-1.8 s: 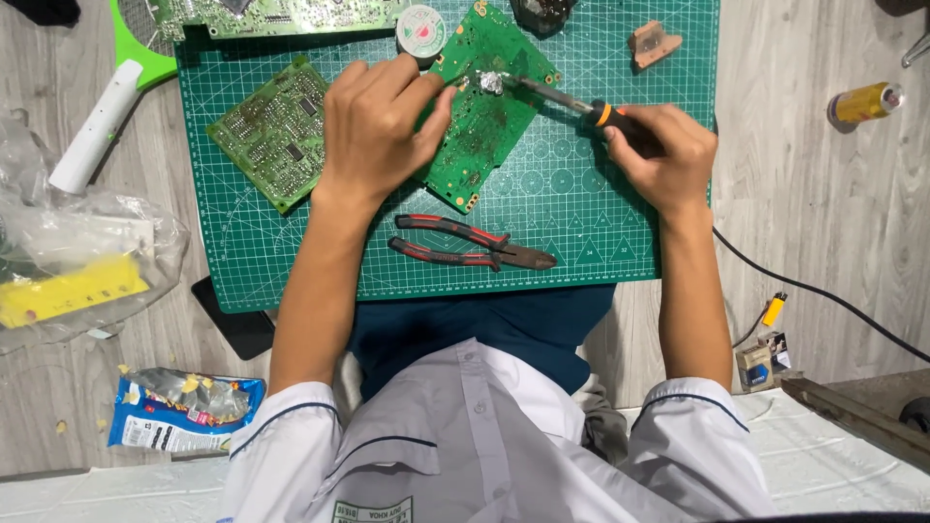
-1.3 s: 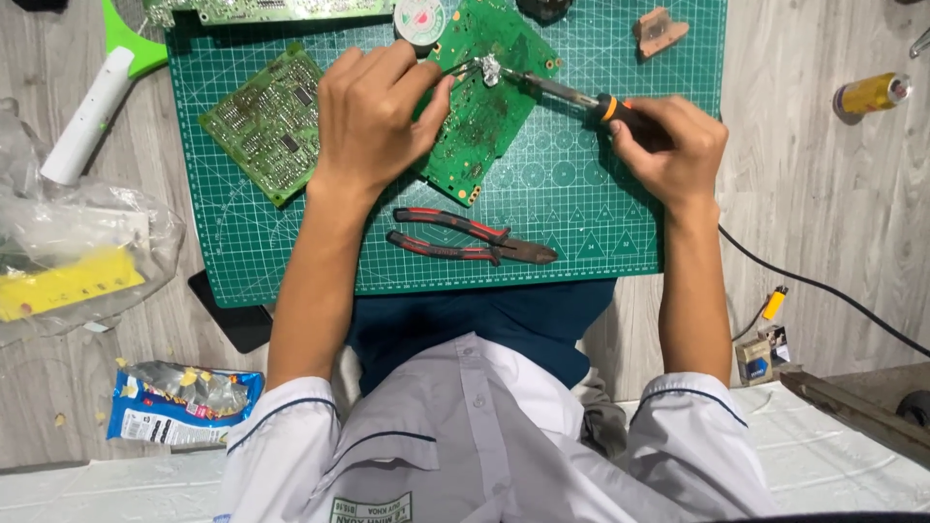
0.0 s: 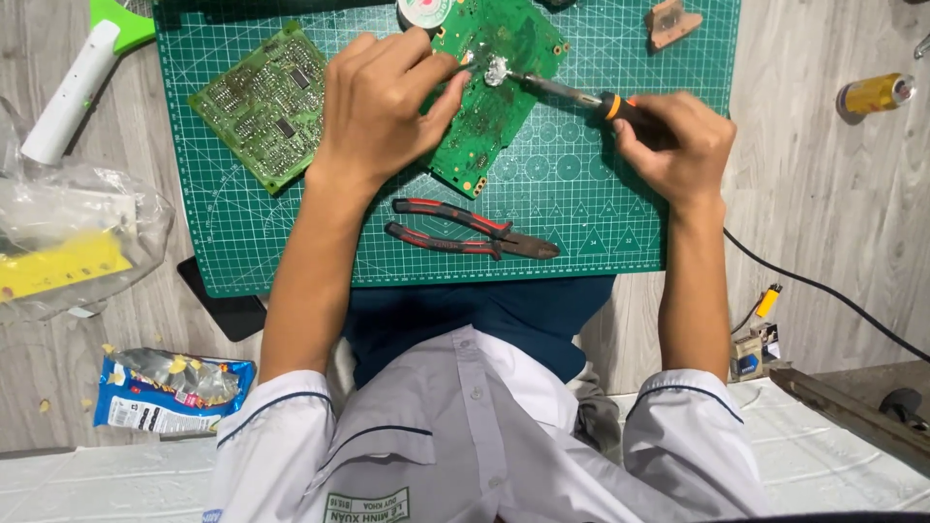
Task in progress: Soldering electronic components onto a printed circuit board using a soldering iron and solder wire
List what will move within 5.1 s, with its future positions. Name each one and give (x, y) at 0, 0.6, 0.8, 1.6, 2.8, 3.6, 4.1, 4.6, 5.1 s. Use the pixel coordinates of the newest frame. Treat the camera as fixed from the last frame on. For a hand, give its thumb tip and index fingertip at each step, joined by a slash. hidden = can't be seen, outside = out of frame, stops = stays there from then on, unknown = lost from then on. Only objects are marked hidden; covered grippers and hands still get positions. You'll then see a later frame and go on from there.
thin black tweezers: (465, 67) (470, 84) (474, 86) (473, 89) (483, 97) (477, 85) (476, 82) (466, 70) (478, 86)
left hand: (459, 63)/(445, 69) (458, 80)/(441, 89) (460, 79)/(445, 92) (460, 84)/(443, 93) (468, 90)/(455, 97) (466, 81)/(453, 85) (465, 79)/(449, 90) (454, 67)/(437, 78) (463, 82)/(448, 90)

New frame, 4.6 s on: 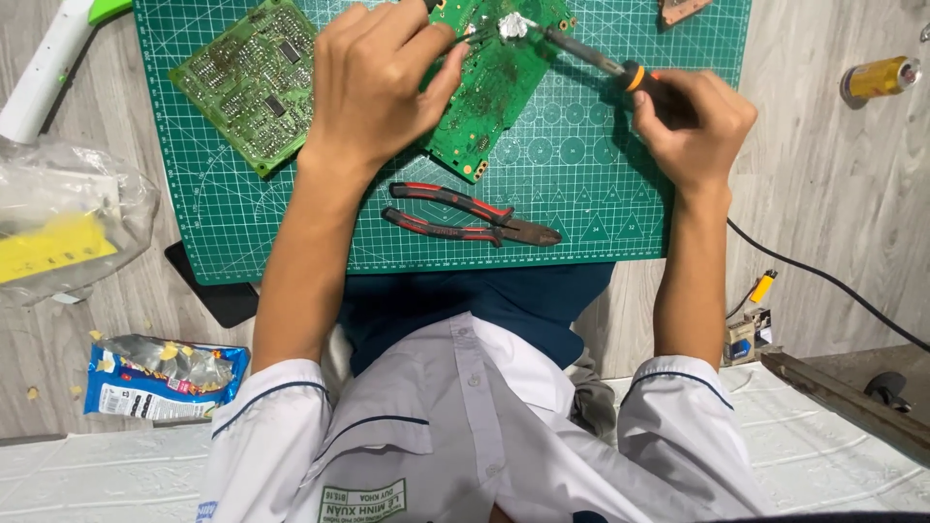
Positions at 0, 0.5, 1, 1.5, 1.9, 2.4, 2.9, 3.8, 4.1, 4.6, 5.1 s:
thin black tweezers: (468, 38) (481, 57) (484, 57) (484, 55) (482, 55) (482, 54) (488, 46) stops
left hand: (456, 35)/(437, 47) (465, 52)/(448, 61) (470, 51)/(452, 61) (470, 51)/(453, 61) (467, 47)/(452, 57) (466, 48)/(450, 60) (473, 43)/(462, 45) (477, 37)/(465, 42) (475, 37)/(463, 42) (473, 38)/(462, 43) (467, 36)/(461, 42)

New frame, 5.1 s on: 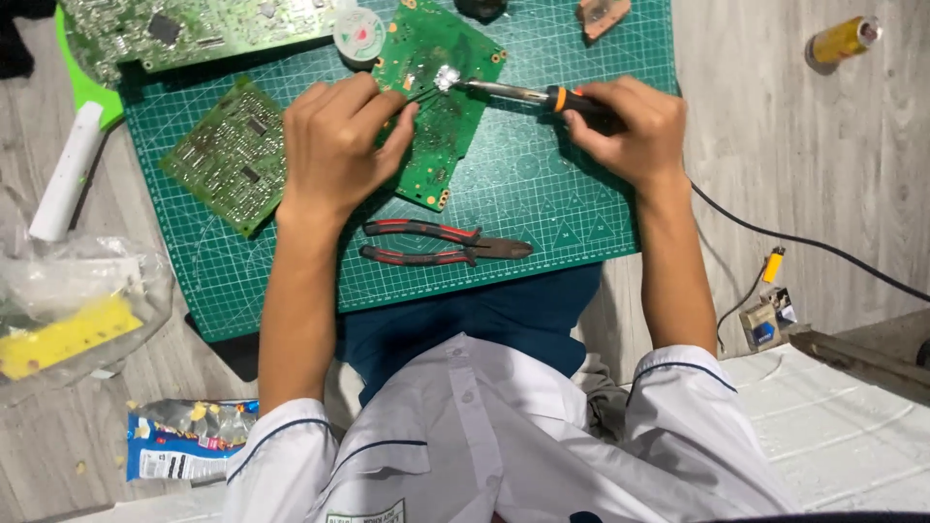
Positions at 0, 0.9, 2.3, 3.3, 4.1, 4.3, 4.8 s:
right hand: (570, 110)/(582, 87) (569, 112)/(579, 89) (566, 97)/(577, 76) stops

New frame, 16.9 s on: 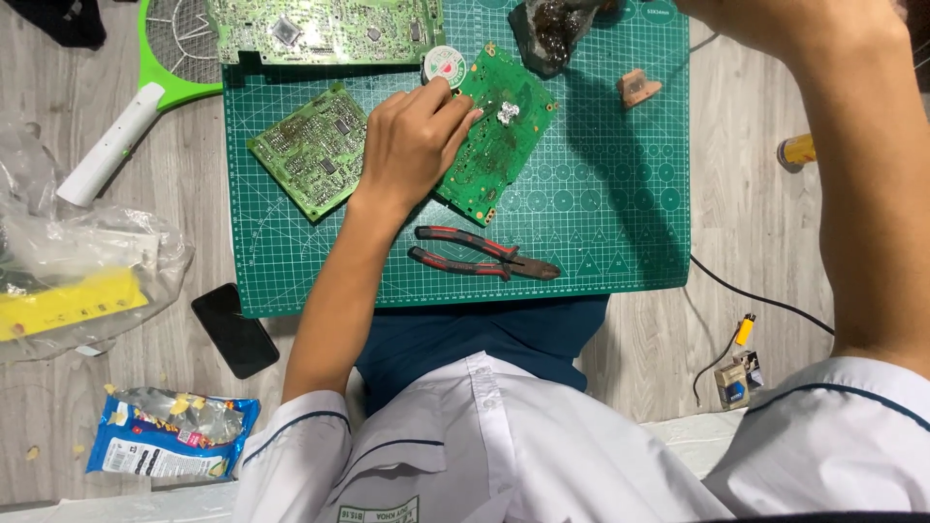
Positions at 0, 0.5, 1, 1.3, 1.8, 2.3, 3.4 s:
black and orange soldering iron: hidden hidden hidden (661, 49) (596, 124) (572, 155) (563, 169)
thin black tweezers: (484, 105) (482, 103) (476, 107) (473, 108) (471, 102) (468, 107) (468, 117)
left hand: (472, 105)/(461, 108) (470, 105)/(456, 111) (462, 110)/(451, 113) (462, 111)/(451, 112) (461, 109)/(452, 105) (457, 113)/(449, 109) (454, 117)/(450, 118)

